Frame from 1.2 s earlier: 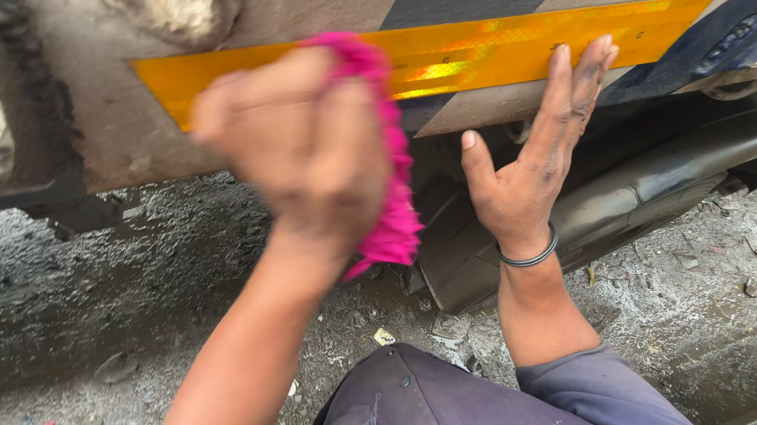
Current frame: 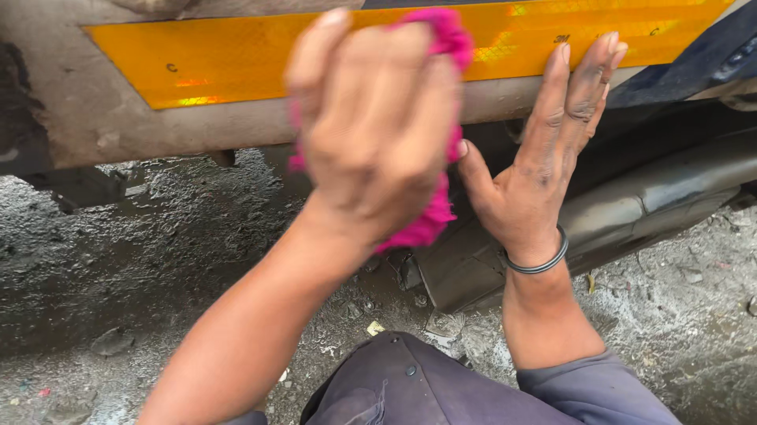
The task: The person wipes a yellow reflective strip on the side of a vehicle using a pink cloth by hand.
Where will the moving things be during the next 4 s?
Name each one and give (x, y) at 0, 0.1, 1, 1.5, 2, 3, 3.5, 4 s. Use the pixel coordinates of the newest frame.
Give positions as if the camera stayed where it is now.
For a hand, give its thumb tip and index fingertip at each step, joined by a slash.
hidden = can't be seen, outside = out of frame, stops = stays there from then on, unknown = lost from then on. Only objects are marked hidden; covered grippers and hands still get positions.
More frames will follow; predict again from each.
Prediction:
pink cloth: (414, 130) (416, 125) (480, 81) (527, 93) (568, 109) (475, 110) hidden hidden
left hand: (408, 104)/(414, 69) (416, 99)/(421, 64) (556, 78)/(566, 36) (508, 129)/(568, 23) (400, 151)/(424, 115) (277, 154)/(255, 91) (296, 162)/(265, 79) (314, 182)/(276, 79)
right hand: (451, 137)/(566, 50) (454, 139)/(567, 52) (524, 138)/(593, 75) (538, 96)/(583, 39) (667, 49)/(715, 0) (539, 61)/(554, 32) unknown

